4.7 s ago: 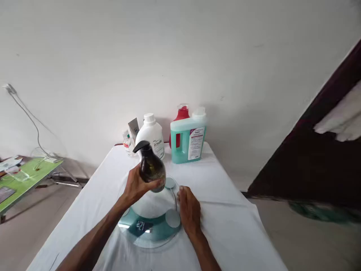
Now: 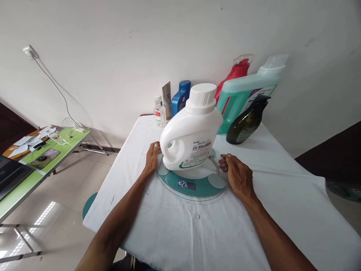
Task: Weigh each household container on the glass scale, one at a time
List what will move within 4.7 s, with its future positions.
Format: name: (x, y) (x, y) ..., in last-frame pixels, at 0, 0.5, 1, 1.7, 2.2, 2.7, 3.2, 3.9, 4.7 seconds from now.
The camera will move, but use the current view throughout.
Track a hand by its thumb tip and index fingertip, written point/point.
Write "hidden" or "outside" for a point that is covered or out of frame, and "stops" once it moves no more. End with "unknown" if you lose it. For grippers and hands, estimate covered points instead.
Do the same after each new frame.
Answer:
white detergent jug: (192, 132) (192, 132) (192, 132) (192, 132) (192, 132) (192, 132) (189, 137) (292, 104) (277, 121)
left hand: (155, 143)/(162, 145) (156, 144)/(162, 145) (156, 144)/(162, 146) (157, 144)/(162, 146) (151, 142)/(158, 141) (135, 130)/(150, 123) (178, 129)/(167, 144) (302, 84)/(250, 114) (284, 107)/(257, 124)

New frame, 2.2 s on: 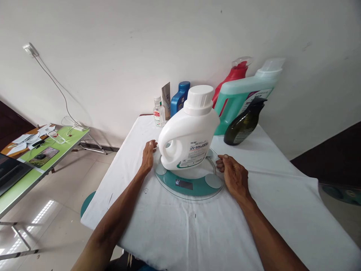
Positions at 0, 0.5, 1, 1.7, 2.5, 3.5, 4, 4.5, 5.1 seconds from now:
white detergent jug: (189, 133) (189, 133) (186, 137) (286, 106) (273, 122) (274, 127) stops
blue plastic bottle: (179, 98) (179, 98) (179, 98) (179, 98) (179, 98) (183, 102) (183, 104) (187, 123) (194, 144)
left hand: (149, 141)/(157, 141) (133, 130)/(149, 123) (176, 130)/(165, 144) (294, 87)/(245, 115) (278, 109)/(253, 125) (184, 111)/(175, 109) (185, 102)/(177, 102) (187, 123)/(178, 117) (193, 153)/(181, 146)

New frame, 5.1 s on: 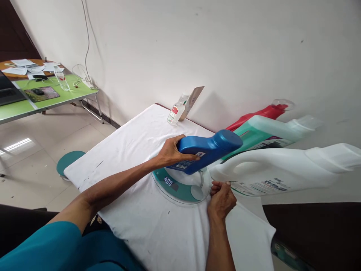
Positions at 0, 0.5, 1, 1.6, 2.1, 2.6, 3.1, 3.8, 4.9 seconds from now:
left hand: (201, 159)/(190, 148) (164, 130)/(172, 137) (160, 130)/(168, 137) (164, 131)/(168, 139) (164, 131)/(167, 138) (165, 131)/(167, 138) (164, 131)/(167, 139) (163, 130)/(165, 137) (204, 153)/(192, 144)
right hand: (228, 182)/(211, 184) (224, 180)/(210, 180) (222, 178)/(208, 180) (219, 177)/(207, 179) (218, 177)/(207, 180) (217, 176)/(207, 180) (217, 176)/(207, 181) (217, 176)/(206, 184) (203, 191)/(200, 199)

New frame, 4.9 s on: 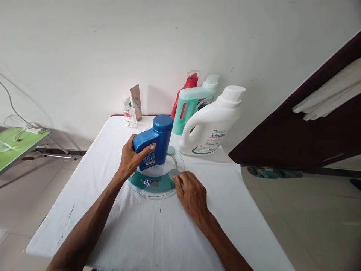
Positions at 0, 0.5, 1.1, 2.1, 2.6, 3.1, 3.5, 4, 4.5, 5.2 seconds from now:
blue plastic bottle: (153, 143) (158, 143) (226, 148) (221, 149) stops
small clear bottle with red label: (129, 113) (129, 113) (129, 113) (129, 113) (130, 114) (134, 121) (153, 147) (150, 151) stops
left hand: (154, 145)/(145, 142) (161, 145)/(150, 140) (229, 151)/(212, 143) (137, 116)/(124, 111) (137, 118)/(130, 117) (144, 131)/(135, 125) (161, 157)/(150, 149) (132, 146)/(135, 142) (118, 145)/(130, 146) (120, 146)/(130, 148)
right hand: (175, 176)/(177, 184) (153, 208)/(159, 218) (151, 209)/(157, 217) unknown

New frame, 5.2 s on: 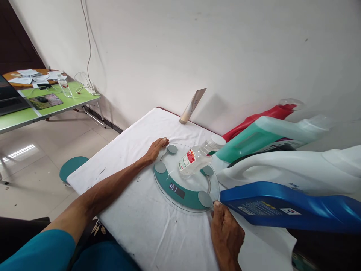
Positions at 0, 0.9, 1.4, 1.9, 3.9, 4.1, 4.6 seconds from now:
small clear bottle with red label: (196, 158) (196, 158) (196, 158) (196, 158) (233, 123) (236, 122) (236, 122)
left hand: (166, 138)/(170, 143) (166, 138)/(170, 145) (167, 139)/(170, 146) (170, 140)/(172, 145) (228, 137)/(218, 128) (226, 131)/(219, 118) (199, 111)/(193, 108)

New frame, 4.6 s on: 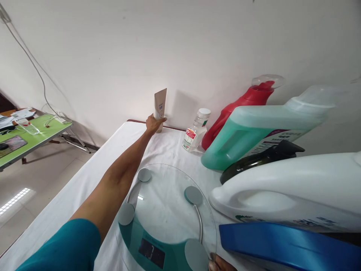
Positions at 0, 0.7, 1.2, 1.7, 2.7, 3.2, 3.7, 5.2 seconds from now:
beige squeeze tube: (160, 109) (160, 136) (170, 173) (170, 175) (170, 175) (170, 175) (170, 175) (166, 178)
left hand: (167, 119)/(160, 117) (174, 167)/(167, 159) (176, 215)/(168, 194) (115, 172)/(127, 166) (115, 174)/(129, 170) (117, 174)/(129, 170) (118, 174)/(129, 171) (174, 217)/(166, 192)

